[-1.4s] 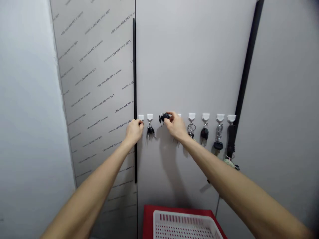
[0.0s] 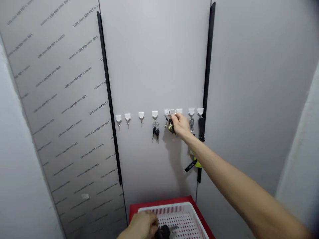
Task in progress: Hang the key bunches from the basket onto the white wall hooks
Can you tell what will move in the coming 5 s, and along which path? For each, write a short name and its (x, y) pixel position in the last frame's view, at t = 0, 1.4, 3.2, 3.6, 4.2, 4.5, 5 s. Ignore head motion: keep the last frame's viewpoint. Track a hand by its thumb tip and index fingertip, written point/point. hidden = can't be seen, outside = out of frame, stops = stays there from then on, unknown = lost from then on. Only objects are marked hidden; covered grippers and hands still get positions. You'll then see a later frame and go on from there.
black strap keychain with lime-green tag and charms: (198, 158) (198, 158) (200, 141) (197, 191) (178, 226) (179, 229) (179, 229)
key bunch with round green-gold ornament: (170, 124) hidden hidden hidden hidden outside outside
left hand: (155, 228)/(158, 227) (167, 217)/(169, 219) unknown
right hand: (172, 116)/(171, 121) (177, 215)/(179, 223) (206, 118)/(204, 123) (194, 164)/(192, 169) (195, 223)/(190, 217) (196, 188)/(199, 204) (187, 154)/(190, 174)

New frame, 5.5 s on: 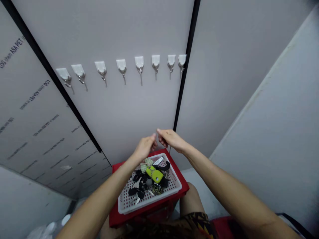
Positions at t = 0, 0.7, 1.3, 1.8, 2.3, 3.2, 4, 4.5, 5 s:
black strap keychain with lime-green tag and charms: (155, 172) (167, 157) (173, 112) (179, 111) (177, 113) stops
black key on silver clip: hidden hidden hidden hidden hidden hidden (155, 147) (173, 83) (168, 92)
left hand: (155, 135)/(157, 148) (167, 144)/(170, 146) (178, 89)/(177, 93) (175, 105)/(174, 102) (147, 168)/(148, 162) (136, 183)/(141, 185) (154, 132)/(156, 133) (158, 111)/(158, 107) (143, 167)/(144, 163)
right hand: (158, 130)/(161, 142) (172, 125)/(172, 125) (182, 63)/(185, 67) (178, 73)/(183, 81) (179, 75)/(181, 74) (157, 184)/(155, 185) (155, 138)/(154, 138) (173, 69)/(172, 76) (159, 132)/(155, 128)

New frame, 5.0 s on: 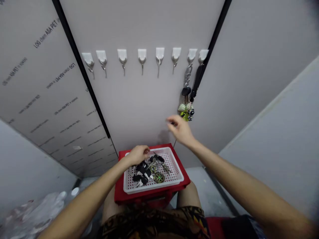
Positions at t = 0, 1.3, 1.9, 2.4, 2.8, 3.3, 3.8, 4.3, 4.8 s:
pair of black oval-headed keys: hidden (162, 113) (170, 78) stops
black and silver keys on linked rings: (158, 159) (158, 159) (158, 159) (159, 158) (155, 156) (157, 142) (153, 131) (157, 71) (157, 76)
left hand: (149, 156)/(150, 153) (160, 115)/(161, 112) (171, 83)/(172, 74) (151, 158)/(155, 154) (154, 161)/(157, 152) (153, 144)/(154, 146) (153, 124)/(153, 124) (149, 73)/(151, 67) (144, 164)/(147, 161)
right hand: (169, 125)/(165, 120) (167, 107)/(166, 111) (177, 64)/(177, 66) (163, 157)/(162, 156) (157, 152)/(157, 153) (163, 137)/(163, 133) (157, 124)/(156, 129) (161, 59)/(161, 64) (154, 157)/(151, 156)

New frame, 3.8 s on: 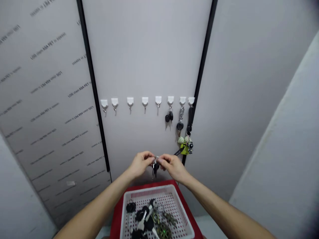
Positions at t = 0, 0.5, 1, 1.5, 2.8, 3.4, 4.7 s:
key bunch with round green-gold ornament: (163, 230) (163, 230) (163, 230) (162, 227) (151, 135) (146, 124) (146, 124)
black and silver keys on linked rings: (155, 167) (157, 112) (158, 115) stops
bunch of black-headed keys: hidden hidden hidden hidden (141, 212) (141, 212) (125, 121)
left hand: (155, 158)/(155, 159) (151, 115)/(152, 111) (145, 208)/(148, 203) (139, 214)/(147, 209) (149, 126)/(150, 129) (139, 140)/(139, 134) (125, 123)/(126, 120)
right hand: (159, 159)/(158, 164) (160, 105)/(160, 108) (156, 198)/(153, 197) (161, 206)/(161, 206) (154, 119)/(151, 118) (153, 133)/(149, 128) (130, 114)/(128, 113)

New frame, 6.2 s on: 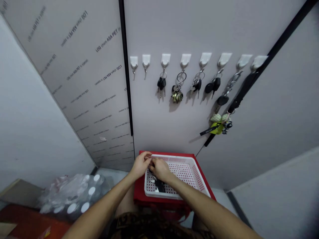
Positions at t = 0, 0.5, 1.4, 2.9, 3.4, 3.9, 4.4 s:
bunch of black-headed keys: (159, 185) (159, 185) (159, 185) (134, 78) (134, 82) (134, 82) (137, 81)
small bunch of black keys: (151, 165) (150, 118) (145, 81) stops
left hand: (150, 161)/(152, 156) (151, 122)/(155, 124) (154, 149)/(156, 149) (132, 77)/(132, 81) (139, 107)/(139, 98) (190, 71)/(165, 31) (146, 86)/(135, 73)
right hand: (151, 167)/(151, 168) (150, 111)/(150, 114) (155, 151)/(151, 149) (134, 68)/(130, 69) (163, 104)/(161, 91) (200, 71)/(242, 21) (162, 83)/(168, 73)

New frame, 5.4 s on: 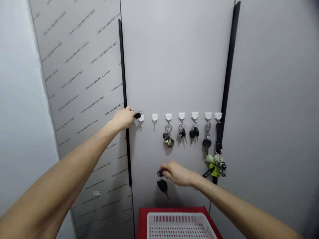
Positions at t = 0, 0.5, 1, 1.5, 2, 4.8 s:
black strap keychain with lime-green tag and charms: (217, 163) (217, 163) (217, 163) (217, 163) (217, 163) (222, 143)
black key on silver clip: (207, 139) (207, 139) (207, 139) (207, 139) (207, 139) (239, 124)
key bunch with round green-gold ornament: (168, 140) (168, 140) (170, 138) (167, 133) (180, 152) outside
pair of black oval-headed keys: (194, 133) (194, 133) (194, 133) (194, 133) (194, 133) outside
black and silver keys on linked rings: (182, 133) (182, 133) (186, 130) (181, 154) outside hidden
bunch of black-headed keys: (137, 116) (175, 230) (175, 234) (175, 234) (175, 234) hidden
small bunch of black keys: (133, 118) (169, 223) hidden hidden hidden hidden
left hand: (136, 119)/(134, 120) (171, 238)/(173, 233) (173, 141)/(166, 130) (165, 121)/(167, 113) (179, 137)/(182, 128) outside
right hand: (165, 173)/(160, 175) (185, 174)/(180, 169) (187, 129)/(187, 127) (184, 149)/(182, 148) (199, 173)/(194, 168) (228, 115)/(231, 118)

